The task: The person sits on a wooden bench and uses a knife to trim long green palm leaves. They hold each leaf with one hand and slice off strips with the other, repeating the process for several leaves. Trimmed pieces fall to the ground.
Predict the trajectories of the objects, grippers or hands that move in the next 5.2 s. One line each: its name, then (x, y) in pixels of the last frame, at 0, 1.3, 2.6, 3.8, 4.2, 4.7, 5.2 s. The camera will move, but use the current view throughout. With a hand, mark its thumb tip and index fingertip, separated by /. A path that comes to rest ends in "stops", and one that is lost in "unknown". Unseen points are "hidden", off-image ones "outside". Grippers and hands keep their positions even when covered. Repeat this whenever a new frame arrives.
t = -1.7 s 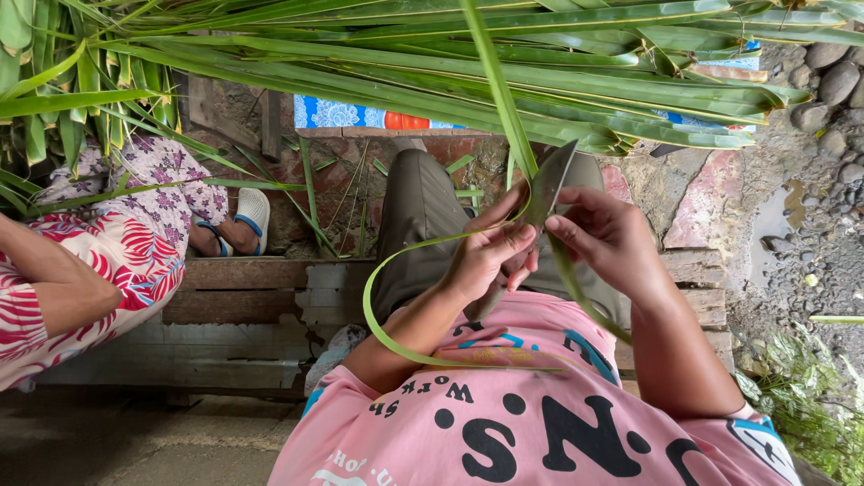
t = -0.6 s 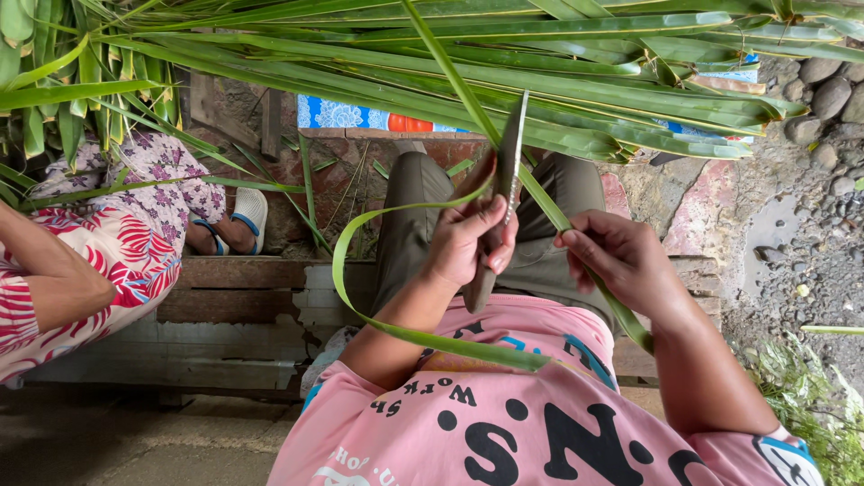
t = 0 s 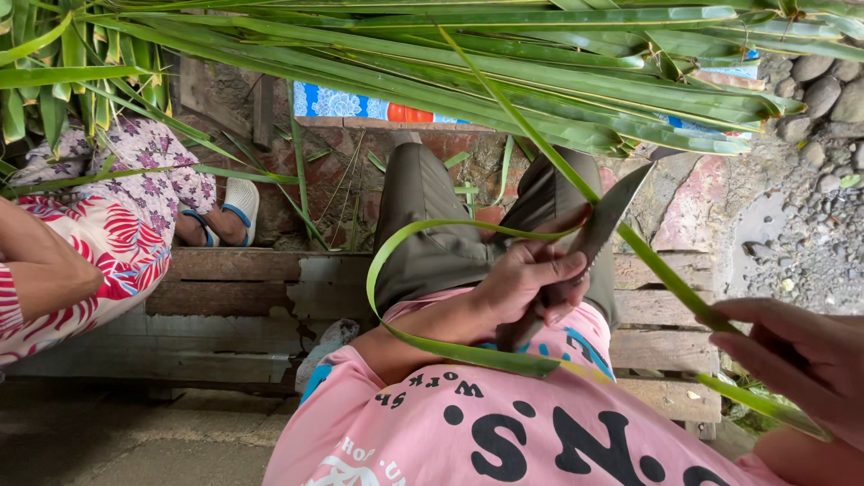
knife: (591, 240) (537, 203) (517, 211) (482, 152) (557, 217) (518, 181) (548, 233)
green palm leaf: (624, 232) (563, 199) (747, 192) hidden hidden hidden hidden
green palm leaf: hidden hidden hidden (507, 159) (523, 111) (484, 116) (460, 121)
left hand: (577, 262)/(590, 204) (538, 202)/(541, 162) (517, 213)/(540, 169) (479, 162)/(484, 112) (553, 231)/(564, 170) (512, 206)/(510, 144) (536, 254)/(543, 192)
right hand: (725, 347)/(702, 317) (578, 233)/(581, 262) (771, 151)/(716, 191) (634, 302)/(618, 320) (583, 219)/(577, 248) (570, 225)/(556, 245) (549, 214)/(550, 237)

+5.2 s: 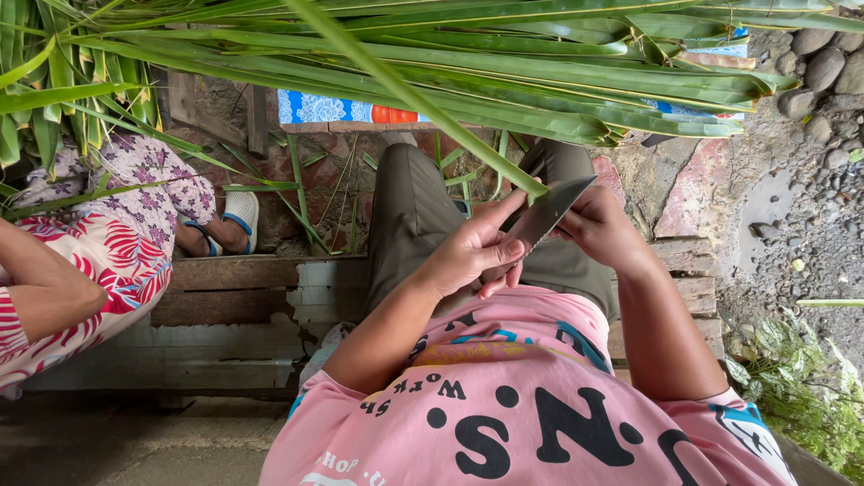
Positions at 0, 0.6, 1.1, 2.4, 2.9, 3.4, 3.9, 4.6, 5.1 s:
knife: (533, 227) (524, 223) (518, 216) (523, 208) (504, 202) (524, 231) (506, 216) (501, 194) (519, 216)
green palm leaf: (439, 119) (388, 123) (411, 106) (438, 93) (457, 113) (453, 116) (454, 118) (465, 130) (487, 140)
left hand: (522, 248)/(527, 185) (519, 234)/(526, 179) (515, 221)/(523, 179) (518, 222)/(524, 178) (501, 208)/(504, 157) (517, 246)/(527, 189) (506, 225)/(512, 171) (495, 212)/(490, 158) (520, 235)/(518, 179)
right hand: (535, 207)/(538, 230) (552, 211)/(557, 225) (540, 210)/(545, 220) (539, 211)/(536, 222) (544, 216)/(541, 214) (553, 207)/(551, 220) (539, 207)/(535, 202) (541, 239)/(534, 238) (534, 203)/(530, 220)

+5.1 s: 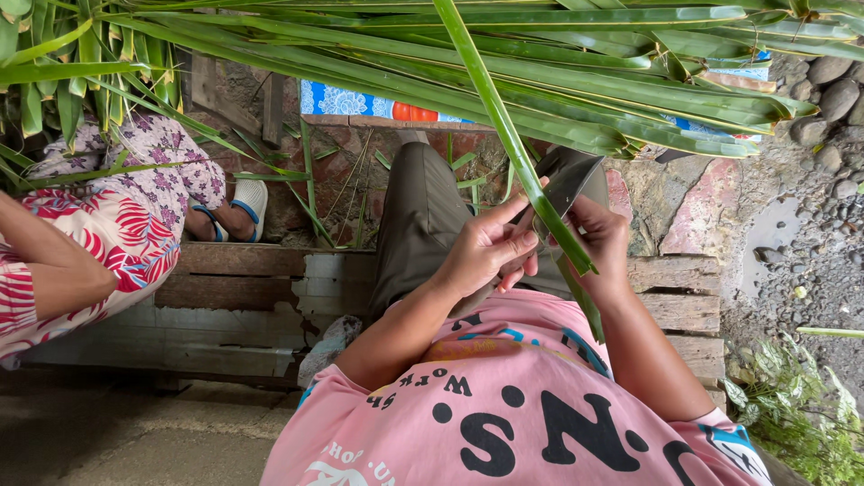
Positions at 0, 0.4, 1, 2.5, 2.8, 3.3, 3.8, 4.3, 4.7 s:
knife: (537, 219) (537, 212) (515, 227) (552, 227) (548, 229) (521, 205) (494, 185) (552, 220) (518, 201)
green palm leaf: (510, 142) (515, 158) (520, 188) (539, 180) (541, 182) (537, 197) (532, 199) (556, 201) (541, 208)
left hand: (537, 237)/(538, 182) (531, 231)/(537, 174) (524, 233)/(536, 175) (546, 248)/(557, 193) (545, 248)/(557, 197) (516, 222)/(521, 165) (491, 201)/(484, 150) (545, 244)/(545, 185) (511, 220)/(505, 164)
right hand: (551, 207)/(547, 224) (566, 233)/(553, 236) (560, 239)/(552, 249) (573, 234)/(565, 225) (573, 229)/(572, 242) (571, 239)/(569, 250) (587, 258)/(585, 261) (561, 208)/(560, 210) (557, 225)/(555, 231)

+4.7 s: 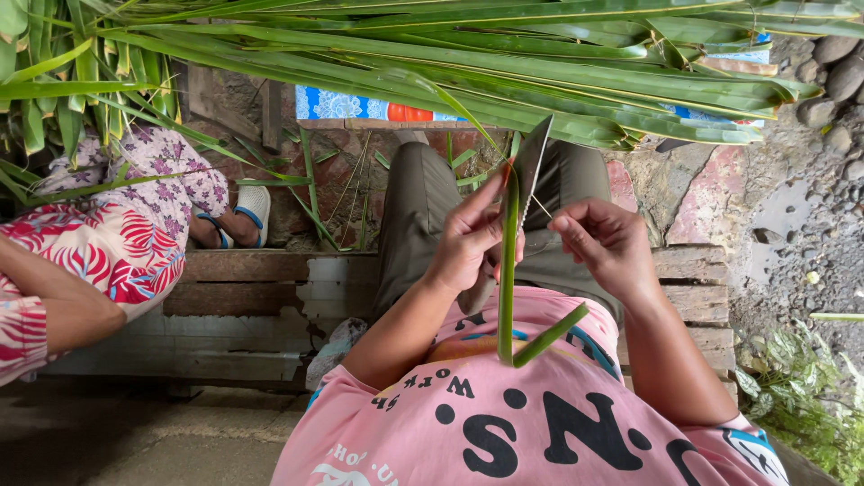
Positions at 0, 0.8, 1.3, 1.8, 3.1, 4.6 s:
knife: (516, 200) (514, 198) (521, 201) (502, 188) (534, 207) (513, 192)
green palm leaf: (540, 205) (524, 232) (543, 228) (546, 227) (571, 161) (583, 211)
left hand: (510, 219)/(502, 163) (514, 218)/(503, 156) (517, 225)/(515, 161) (503, 203)/(498, 147) (533, 229)/(533, 166) (516, 179)/(522, 149)
right hand: (557, 222)/(555, 227) (543, 196)/(525, 198) (533, 215)/(538, 216) (563, 260)/(566, 258) (575, 168)/(610, 78) (612, 219)/(602, 234)

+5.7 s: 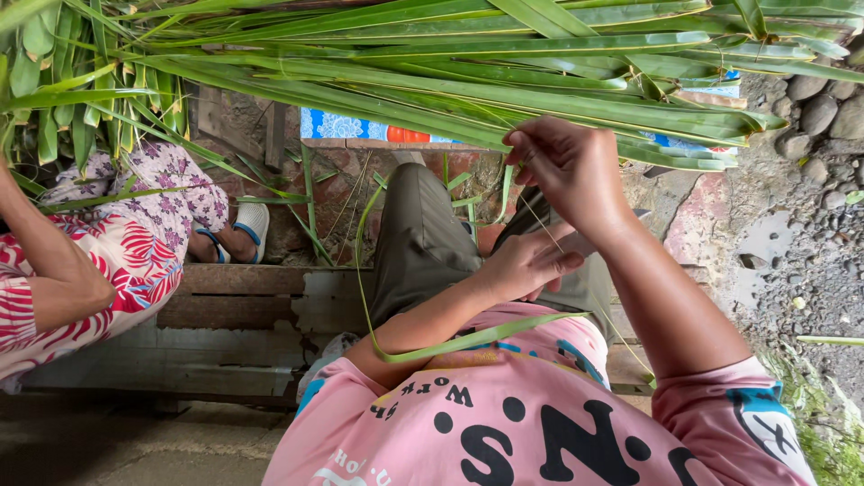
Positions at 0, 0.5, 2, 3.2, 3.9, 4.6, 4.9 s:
knife: (574, 246) (550, 213) (519, 210) (500, 195) (486, 188) stops
green palm leaf: (540, 223) (540, 229) (496, 105) (502, 162) (523, 232) (543, 223) (540, 229)
left hand: (582, 260)/(584, 223) (534, 207)/(550, 179) (510, 219)/(512, 160) (494, 210)/(498, 167) (481, 199)/(470, 149) (492, 198)/(483, 144) (485, 194)/(479, 142)
right hand: (514, 136)/(510, 144) (591, 287)/(549, 291) (566, 219)/(551, 220) (536, 257)/(525, 263) (536, 278)/(532, 296) (568, 278)/(558, 284) (567, 284)/(557, 292)

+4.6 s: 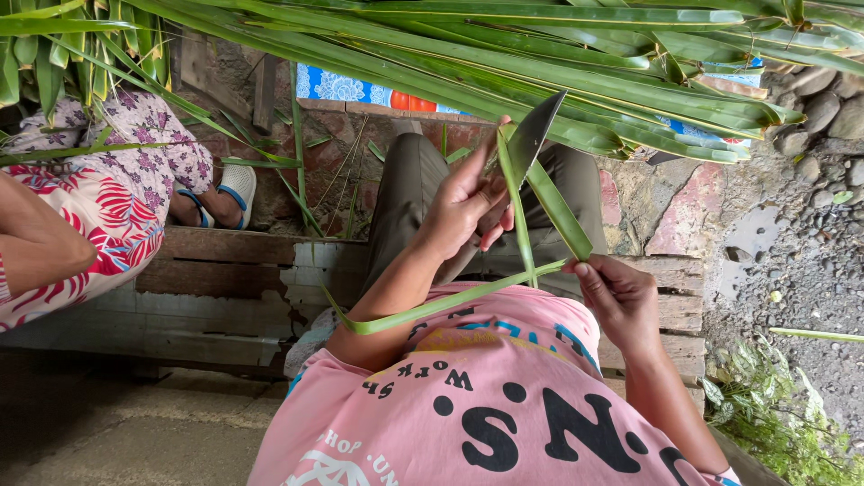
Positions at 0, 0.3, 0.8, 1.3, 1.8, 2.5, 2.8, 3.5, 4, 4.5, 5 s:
knife: (509, 169) (505, 168) (471, 141) (550, 222) (548, 219) (530, 191) (494, 161) (538, 205) (505, 167) (493, 146) (511, 157)
green palm leaf: (556, 209) (554, 215) (566, 209) (529, 109) (498, 91) (486, 115) (485, 147) (506, 114) (505, 148) (503, 169) (520, 184)
left hand: (506, 180)/(502, 121) (500, 175)/(498, 118) (466, 153)/(461, 103) (530, 234)/(542, 170) (532, 232)/(551, 172) (517, 206)/(527, 163) (480, 175)/(484, 139) (523, 217)/(536, 166) (494, 188)/(497, 144) (488, 167)/(484, 121) (506, 175)/(491, 114)
right hand: (576, 267)/(565, 272) (575, 274)/(564, 280) (602, 279)/(598, 281) (558, 189)/(554, 201) (559, 205)/(559, 217) (560, 202)/(546, 199) (552, 220)/(541, 218) (548, 189)/(542, 201) (552, 224)/(542, 232) (557, 219)/(546, 214) (541, 199)/(534, 200)

